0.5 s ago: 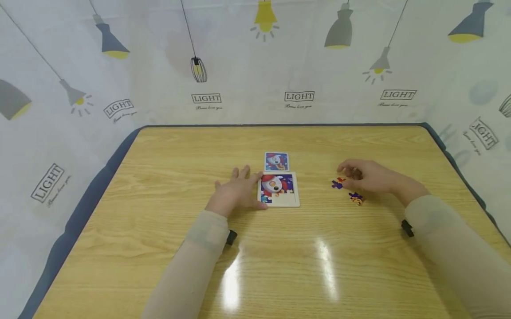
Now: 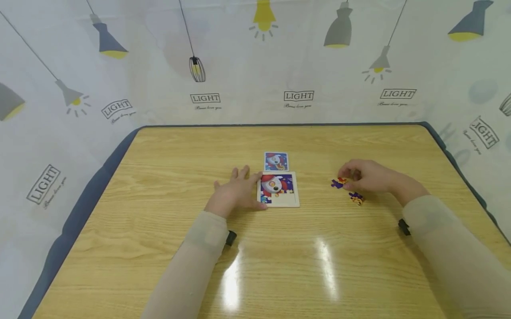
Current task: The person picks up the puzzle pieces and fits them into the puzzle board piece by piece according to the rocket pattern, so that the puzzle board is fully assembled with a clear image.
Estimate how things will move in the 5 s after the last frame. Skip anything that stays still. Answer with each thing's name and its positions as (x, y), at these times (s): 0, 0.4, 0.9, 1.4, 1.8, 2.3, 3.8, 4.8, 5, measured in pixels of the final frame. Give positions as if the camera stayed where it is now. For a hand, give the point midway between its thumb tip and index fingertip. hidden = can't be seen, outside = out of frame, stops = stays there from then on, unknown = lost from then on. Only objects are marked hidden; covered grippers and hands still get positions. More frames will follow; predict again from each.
purple and red puzzle piece: (339, 183) (339, 182) (339, 181) (327, 181) (292, 186) (278, 198) stops
right hand: (336, 180) (337, 181) (338, 181) (326, 183) (294, 189) (281, 197) (275, 198) (345, 194) (347, 197)

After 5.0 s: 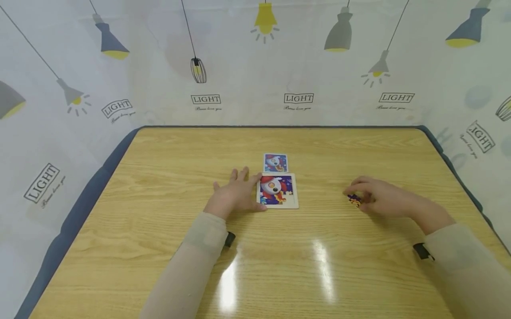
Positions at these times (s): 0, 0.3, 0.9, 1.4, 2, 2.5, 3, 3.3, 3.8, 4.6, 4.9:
purple and yellow puzzle piece: (354, 199) (353, 198) (337, 198) (294, 195) (287, 196) stops
right hand: (346, 199) (346, 196) (331, 197) (292, 193) (285, 195) stops

